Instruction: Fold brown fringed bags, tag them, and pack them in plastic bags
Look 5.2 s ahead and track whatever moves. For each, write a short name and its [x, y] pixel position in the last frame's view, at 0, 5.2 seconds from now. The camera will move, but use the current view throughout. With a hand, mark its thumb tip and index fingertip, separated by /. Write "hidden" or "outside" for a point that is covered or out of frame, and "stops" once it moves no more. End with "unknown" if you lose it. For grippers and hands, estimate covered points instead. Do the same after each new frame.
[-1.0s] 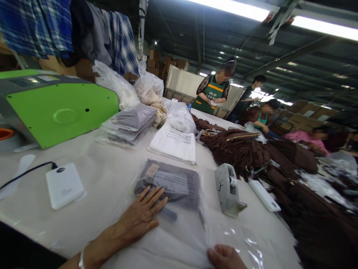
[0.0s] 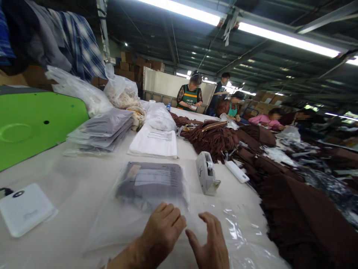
left hand: [184, 220]/[182, 226] [99, 267]/[115, 230]

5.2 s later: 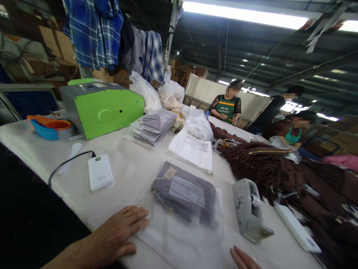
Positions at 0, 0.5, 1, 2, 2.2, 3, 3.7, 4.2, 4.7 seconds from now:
clear plastic bag with gray pouch: [183, 203] [184, 201] [184, 201] [189, 211] [186, 206] [179, 215] [178, 216] [174, 207] [178, 211]
left hand: [133, 249]/[151, 223] [145, 232]/[156, 222] [144, 201]/[146, 205] [141, 243]/[145, 237] [145, 202]/[146, 211] [143, 191]/[142, 196] [179, 259]/[191, 224] [185, 254]/[192, 226] [182, 252]/[192, 224]

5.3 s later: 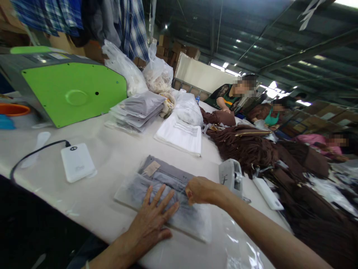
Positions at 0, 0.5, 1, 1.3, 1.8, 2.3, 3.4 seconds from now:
clear plastic bag with gray pouch: [167, 197] [166, 197] [163, 191] [164, 191] [165, 194] [159, 193] [161, 192]
piece of clear tape: hidden hidden hidden hidden [238, 215] [145, 200] [147, 179]
left hand: [167, 232]/[180, 205] [167, 231]/[179, 206] [175, 234]/[181, 205] [174, 234]/[180, 205] [172, 231]/[179, 205] [172, 236]/[176, 209] [169, 228]/[172, 194]
right hand: [192, 204]/[191, 203] [200, 177]/[199, 172] [245, 187]/[239, 192] [246, 184]/[244, 189] [241, 212]/[247, 225] [149, 200]/[151, 205] [168, 174]/[170, 161]

